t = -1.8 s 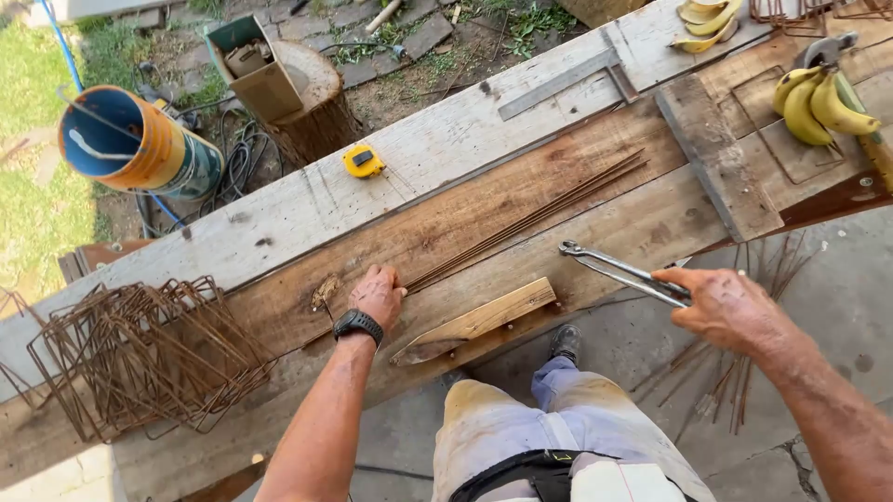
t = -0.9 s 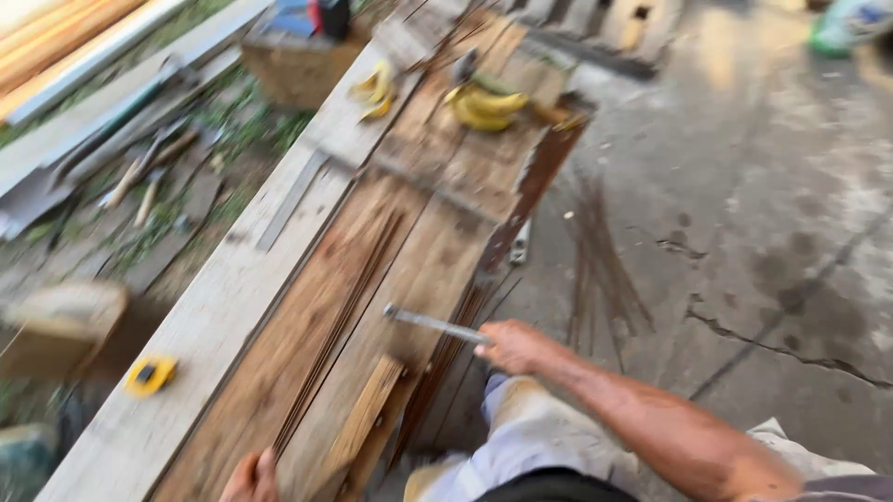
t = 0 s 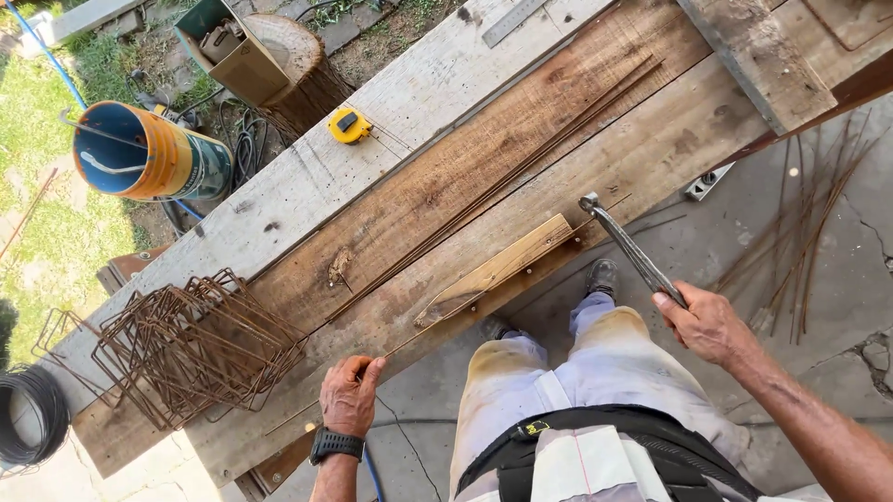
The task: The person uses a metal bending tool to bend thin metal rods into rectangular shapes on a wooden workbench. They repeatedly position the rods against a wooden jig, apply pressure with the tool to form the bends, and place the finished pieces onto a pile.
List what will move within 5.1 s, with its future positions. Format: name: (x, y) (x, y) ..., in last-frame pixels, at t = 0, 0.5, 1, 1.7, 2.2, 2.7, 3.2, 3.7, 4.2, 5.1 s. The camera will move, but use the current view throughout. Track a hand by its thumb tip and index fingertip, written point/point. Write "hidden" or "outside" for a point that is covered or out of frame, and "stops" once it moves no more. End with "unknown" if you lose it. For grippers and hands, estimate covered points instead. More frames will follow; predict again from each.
long-handled metal pincers: (633, 252) (629, 271) (628, 270) (705, 223) (701, 229) (699, 225) (685, 212) (677, 234) (634, 300) (632, 304)
left hand: (381, 359)/(372, 366) (371, 372)/(361, 375) (370, 372)/(360, 376) (486, 309)/(459, 287) (505, 278)/(470, 264) stops
right hand: (659, 294)/(669, 316) (656, 311)/(673, 335) (653, 312)/(660, 329) (711, 252)/(702, 270) (725, 237)/(705, 239) (709, 226)/(685, 238) (690, 210)/(709, 238) (714, 272)/(723, 255) (640, 354)/(643, 349) (639, 322)/(621, 349)

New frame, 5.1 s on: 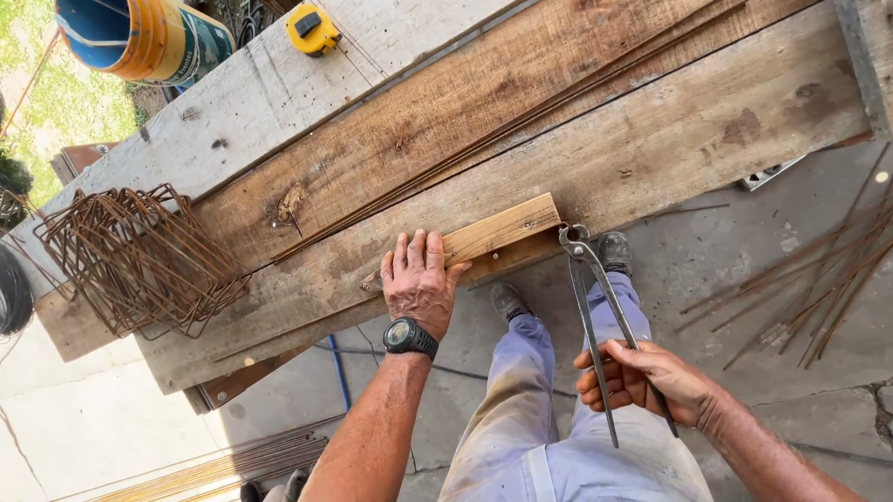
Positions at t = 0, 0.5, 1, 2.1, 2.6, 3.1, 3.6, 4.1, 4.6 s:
long-handled metal pincers: (607, 323) (626, 328) (632, 320) (576, 330) (597, 323) (641, 291) (675, 227) (670, 197) (635, 157)
thin rusty metal rod: (391, 291) (396, 294) (399, 294) (398, 293) (409, 312) (376, 186) (506, 259) (521, 289) (573, 232)
left hand: (466, 264)/(433, 238) (466, 264)/(434, 237) (465, 266)/(435, 239) (464, 267)/(436, 239) (454, 267)/(456, 261) (403, 196)/(425, 221) (493, 281)/(520, 274) (411, 327)/(425, 321) (420, 304)/(429, 304)
right hand: (607, 347)/(580, 370) (622, 347)/(605, 370) (622, 344)/(621, 375) (555, 353)/(542, 378) (599, 372)/(588, 397) (641, 351)/(644, 356) (665, 309)/(675, 313) (698, 255)/(724, 246) (659, 206)/(701, 192)

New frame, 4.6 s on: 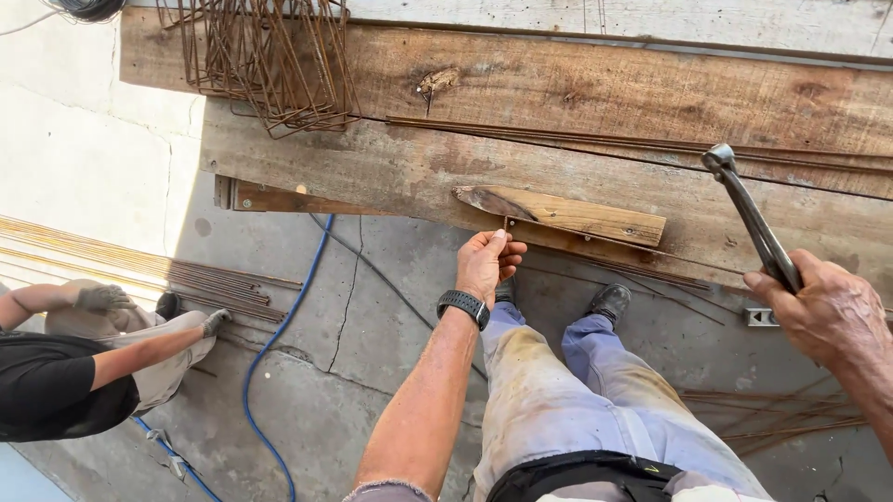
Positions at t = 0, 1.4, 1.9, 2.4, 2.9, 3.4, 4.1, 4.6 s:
long-handled metal pincers: (758, 230) (750, 211) (751, 212) (748, 211) (753, 215) (761, 215) (771, 327) (768, 322)
thin rusty metal rod: (670, 255) (705, 259) (701, 258) (701, 258) (711, 261) (715, 260) (733, 262) (723, 264)
left hand: (501, 232)/(508, 237) (524, 245)/(510, 245) (527, 229)/(514, 169) (520, 237)/(562, 236) (510, 232)/(567, 232) (511, 248)/(565, 230) stops
right hand: (749, 279)/(786, 289) (736, 266)/(765, 269) (737, 266)/(766, 271) (735, 266)/(769, 274) (737, 267)/(770, 271) (751, 271)/(780, 277) (782, 328)/(745, 332) (766, 326)/(795, 367)

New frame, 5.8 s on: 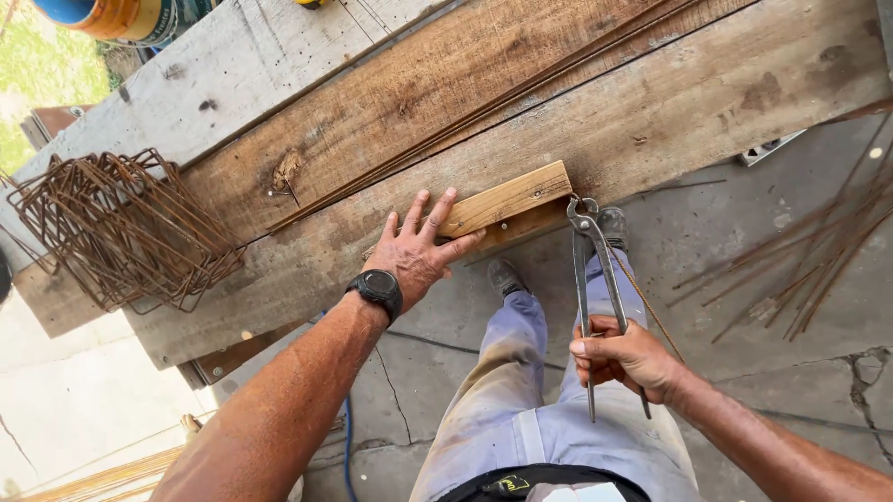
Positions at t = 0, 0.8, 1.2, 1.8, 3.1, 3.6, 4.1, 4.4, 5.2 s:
long-handled metal pincers: (600, 300) (598, 302) (585, 299) (558, 294) (572, 295) (556, 295) (559, 297) (623, 307) (671, 296)
thin rusty metal rod: (608, 251) (611, 262) (606, 260) (589, 257) stops
left hand: (443, 275)/(474, 237) (441, 276)/(470, 238) (441, 278)/(471, 239) (440, 277)/(477, 235) (443, 277)/(473, 237) (442, 277)/(474, 237) (444, 277)/(475, 237) (446, 278)/(479, 234) (438, 278)/(440, 278)
right hand: (572, 348)/(574, 342) (605, 331)/(574, 329) (581, 330)/(554, 345) (523, 342)/(521, 342) (561, 322)/(535, 341) (538, 318)/(518, 339) (539, 324)/(518, 339) (606, 360)/(590, 349) (624, 345)/(631, 346)

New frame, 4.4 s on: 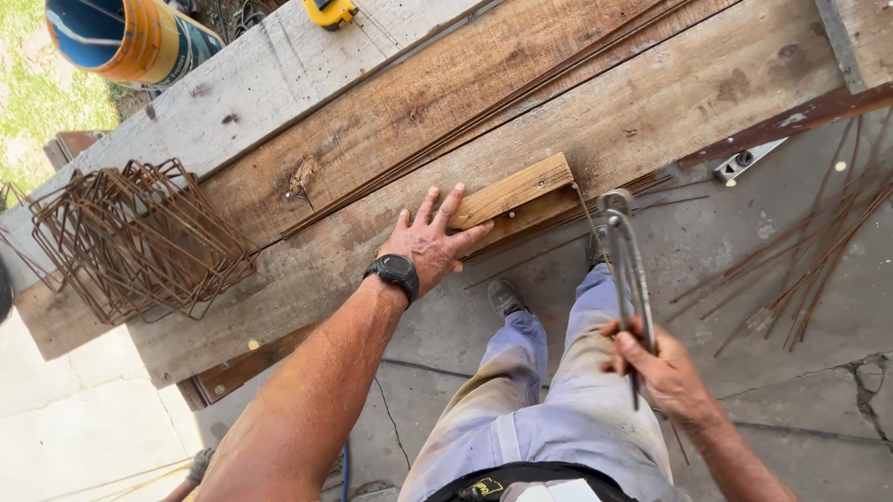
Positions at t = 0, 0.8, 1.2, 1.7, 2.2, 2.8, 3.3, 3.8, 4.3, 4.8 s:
long-handled metal pincers: (631, 286) (675, 266) (678, 241) (611, 175) (592, 119) (707, 138) (703, 180) (705, 166) (693, 186) (646, 262)
thin rusty metal rod: (597, 240) (599, 234) (597, 216) (519, 232) (527, 204) (540, 202) stops
left hand: (458, 269)/(489, 224) (452, 266)/(452, 269) (436, 261)/(436, 262) (481, 264)/(503, 269) (500, 231)/(521, 240) (505, 224)/(532, 237) (503, 217)/(529, 234) stops
right hand: (619, 337)/(602, 331) (636, 319)/(642, 320) (642, 299)/(647, 298) (651, 220)/(665, 213) (640, 154)/(653, 145) (746, 159)/(745, 162) (744, 174)/(717, 197) (733, 158)/(734, 192) (751, 231)/(767, 210) (660, 324)/(663, 318)

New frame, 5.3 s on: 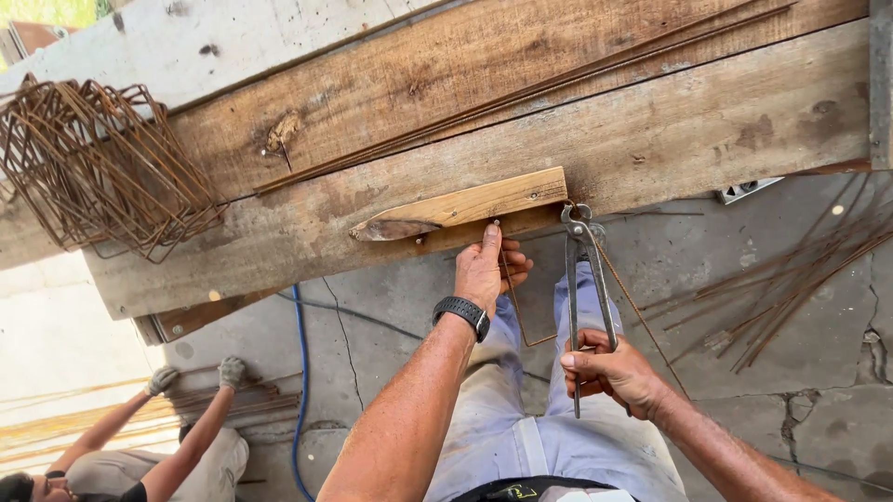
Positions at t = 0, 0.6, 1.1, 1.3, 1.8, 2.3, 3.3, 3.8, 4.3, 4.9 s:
long-handled metal pincers: (587, 300) (598, 310) (568, 303) (560, 300) (545, 297) (532, 289) (657, 309) (654, 315) (642, 229) (559, 131)
thin rusty metal rod: (533, 208) (536, 211) (535, 210) (536, 209) (538, 207) (536, 204) (537, 212) (535, 214) (508, 233) (495, 220)
left hand: (493, 225)/(516, 247) (493, 227)/(515, 250) (493, 228)/(514, 252) (493, 227)/(514, 252) (493, 226)/(514, 252) (492, 226)/(512, 252) (493, 225)/(515, 263) (501, 236)/(514, 266) (446, 261)/(456, 259) (412, 257)/(434, 291)
right hand: (563, 362)/(569, 358) (608, 366)/(578, 376) (543, 373)/(534, 373) (529, 369)/(520, 369) (504, 358)/(498, 361) (490, 349)/(480, 349) (621, 377)/(619, 372) (618, 380)/(622, 371) (682, 322)/(679, 308) (598, 197)/(607, 183)

